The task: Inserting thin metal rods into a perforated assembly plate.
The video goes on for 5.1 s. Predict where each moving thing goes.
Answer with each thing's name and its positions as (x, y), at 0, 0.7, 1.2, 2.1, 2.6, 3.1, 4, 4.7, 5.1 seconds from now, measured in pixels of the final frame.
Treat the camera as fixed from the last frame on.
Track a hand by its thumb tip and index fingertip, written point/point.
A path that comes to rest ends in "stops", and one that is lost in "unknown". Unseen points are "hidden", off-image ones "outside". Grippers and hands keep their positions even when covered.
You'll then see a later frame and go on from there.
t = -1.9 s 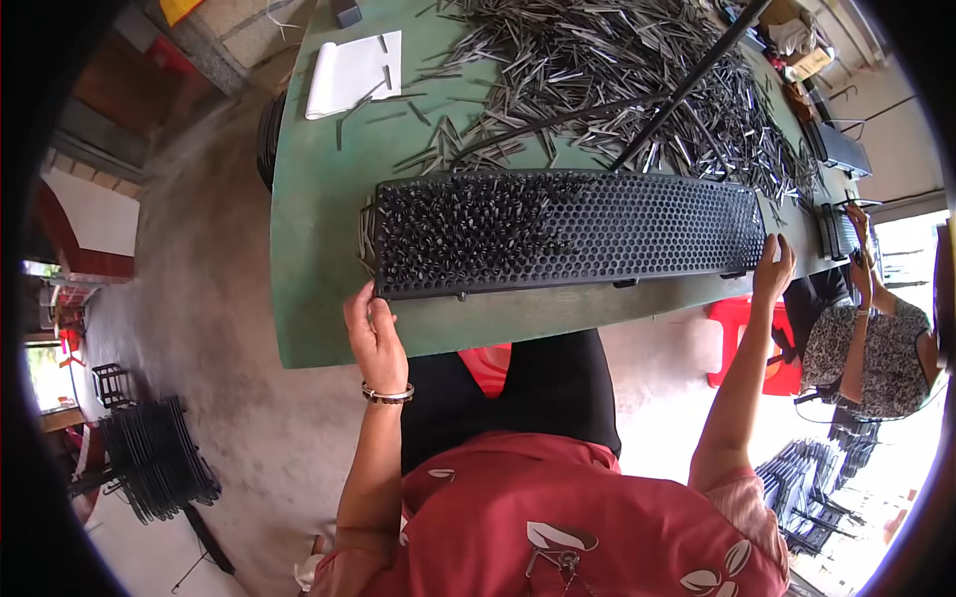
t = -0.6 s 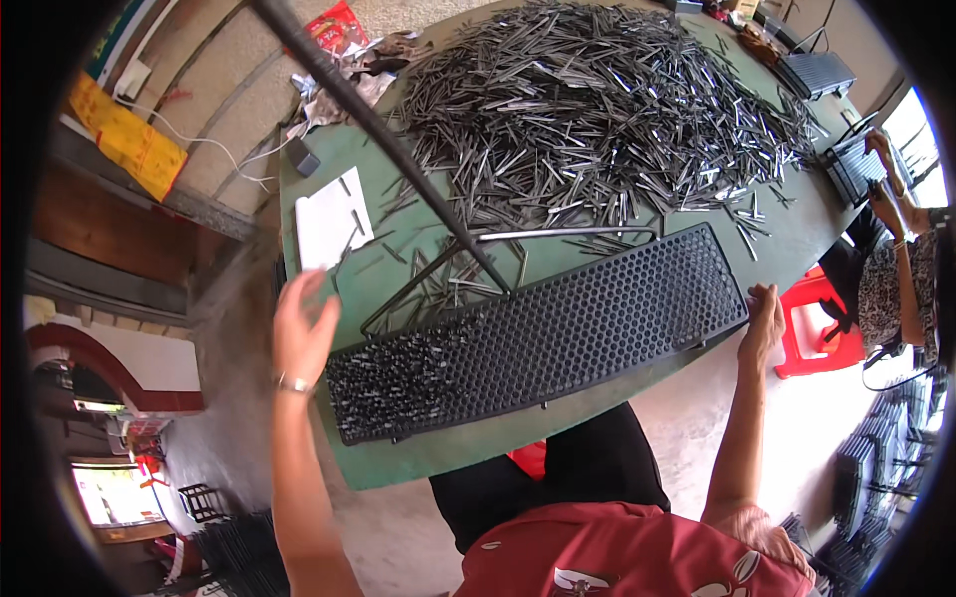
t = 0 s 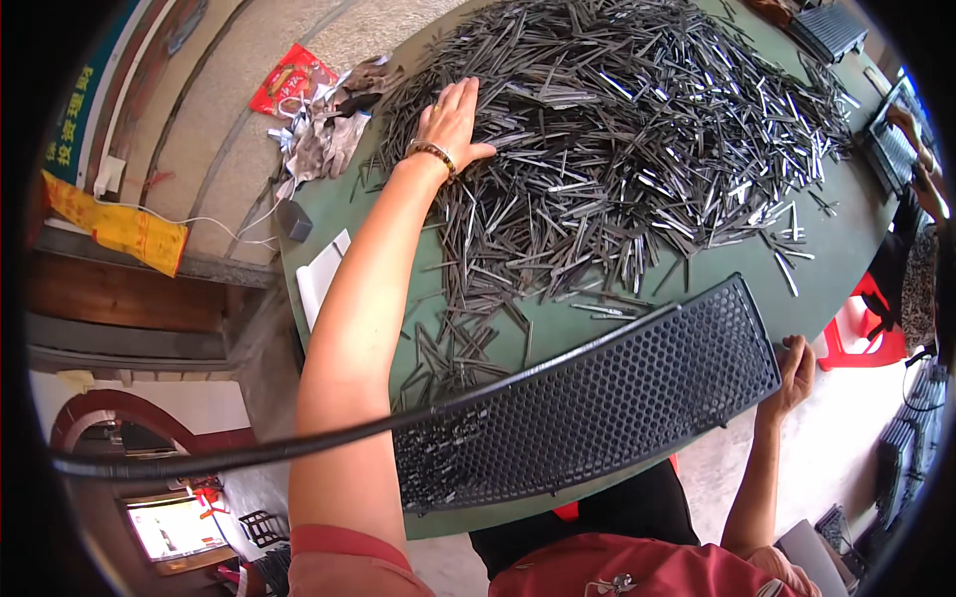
black perforated plate rack: (597, 413) (604, 423) (604, 425) (585, 408) (560, 400) (568, 379) (546, 390) stops
bundle of thin metal rods: hidden hidden (488, 126) (429, 210) (316, 306) (327, 401) (297, 454) (529, 545) (534, 515)
left hand: (489, 145)/(473, 78) (497, 141)/(495, 84) (493, 142)/(492, 97) (437, 194)/(448, 190) (335, 303)/(338, 305) (342, 391)/(333, 391) (289, 445)/(295, 428) (543, 563)/(557, 536) (547, 521)/(559, 502)
right hand: (801, 341)/(791, 337) (799, 349)/(793, 345) (797, 349)/(790, 345) (794, 339)/(790, 336) (797, 319)/(793, 315) (806, 310)/(810, 289) (823, 326)/(825, 309) (514, 508)/(516, 508) (510, 411)/(509, 392)

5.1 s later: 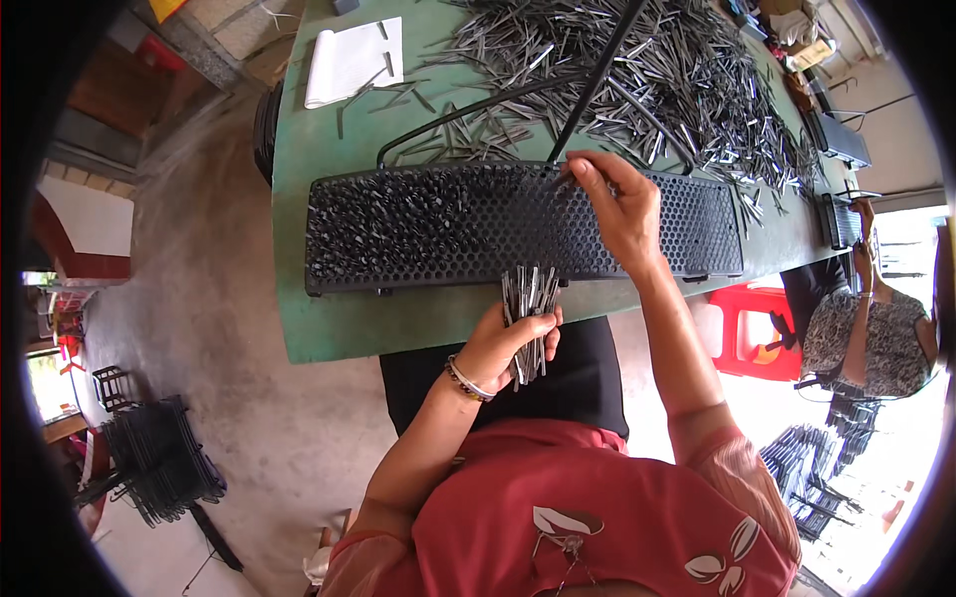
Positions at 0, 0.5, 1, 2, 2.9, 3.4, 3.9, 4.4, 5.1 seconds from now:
right hand: (579, 166)/(574, 157) (562, 161)/(555, 163) (547, 277)/(540, 263) (561, 158)/(559, 139) (543, 168)/(536, 149) (538, 172)/(530, 153) (552, 177)/(532, 157) (566, 269)/(559, 254) (558, 165)/(559, 151)

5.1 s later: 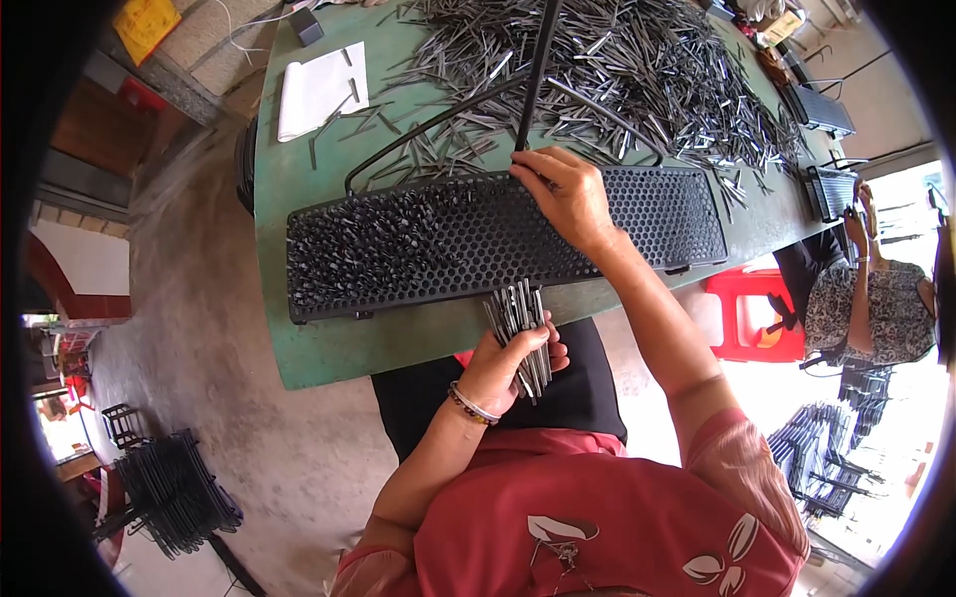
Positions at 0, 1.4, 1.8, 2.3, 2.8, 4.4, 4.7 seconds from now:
right hand: (522, 171)/(521, 157) (518, 165)/(520, 157) (505, 178)/(506, 163) (500, 177)/(502, 164) (511, 176)/(513, 165) (529, 186)/(526, 170) (518, 269)/(517, 266)

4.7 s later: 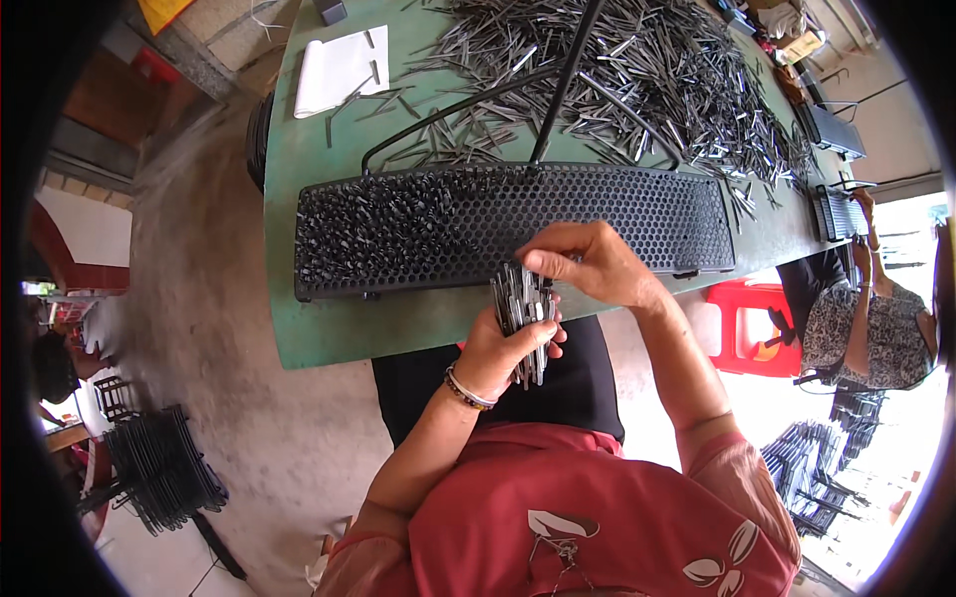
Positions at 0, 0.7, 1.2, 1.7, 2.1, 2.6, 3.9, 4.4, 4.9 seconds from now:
bundle of thin metal rods: (524, 316) (525, 318) (522, 322) (531, 320) (545, 313) (534, 319) (530, 324) (521, 318) (524, 311)
right hand: (532, 261)/(530, 259) (532, 163)/(532, 153) (515, 182)/(517, 163) (536, 270)/(535, 269) (568, 198)/(562, 204) (532, 157)/(531, 148) (521, 179)/(520, 168) (529, 194)/(531, 181) (549, 285)/(548, 279)

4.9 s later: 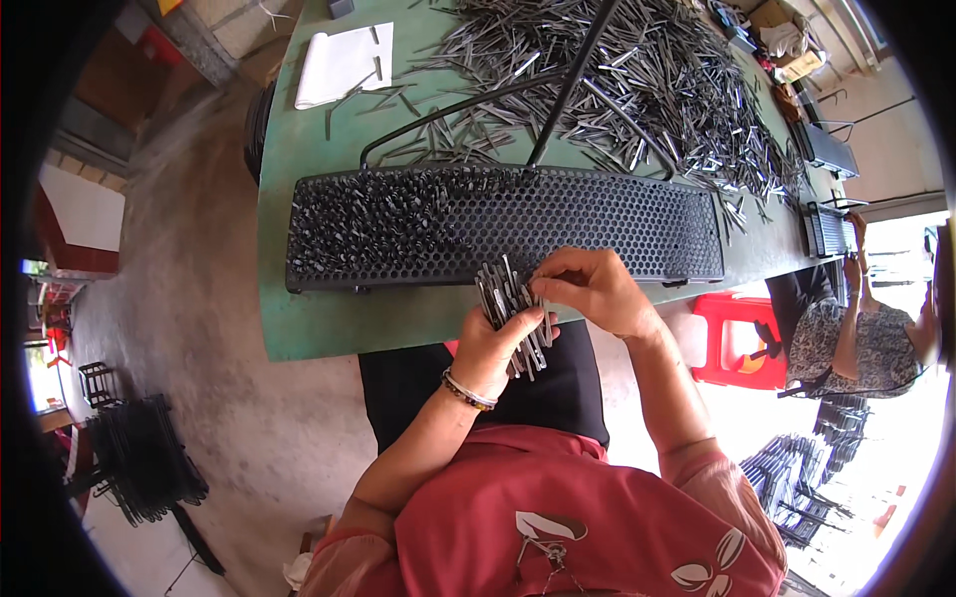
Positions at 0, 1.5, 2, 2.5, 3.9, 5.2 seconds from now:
right hand: (540, 285)/(539, 279) (541, 173)/(540, 156) (537, 174)/(535, 159) (534, 185)/(535, 169) (481, 171)/(480, 154) (540, 289)/(539, 288)

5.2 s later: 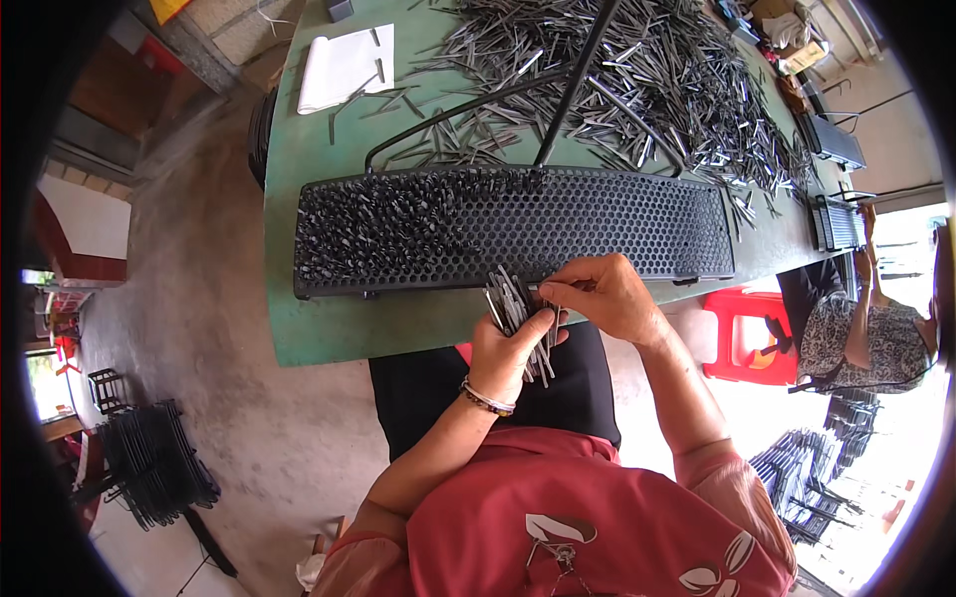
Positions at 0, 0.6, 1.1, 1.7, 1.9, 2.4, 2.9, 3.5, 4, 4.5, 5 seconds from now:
right hand: (550, 290)/(549, 289) (546, 205)/(540, 208) (517, 185)/(513, 191) (539, 258)/(534, 253) (542, 252)/(537, 239) (510, 170)/(508, 152) (482, 183)/(476, 165) (477, 202)/(469, 182) (529, 257)/(531, 249) (516, 175)/(516, 163) (508, 176)/(510, 164)

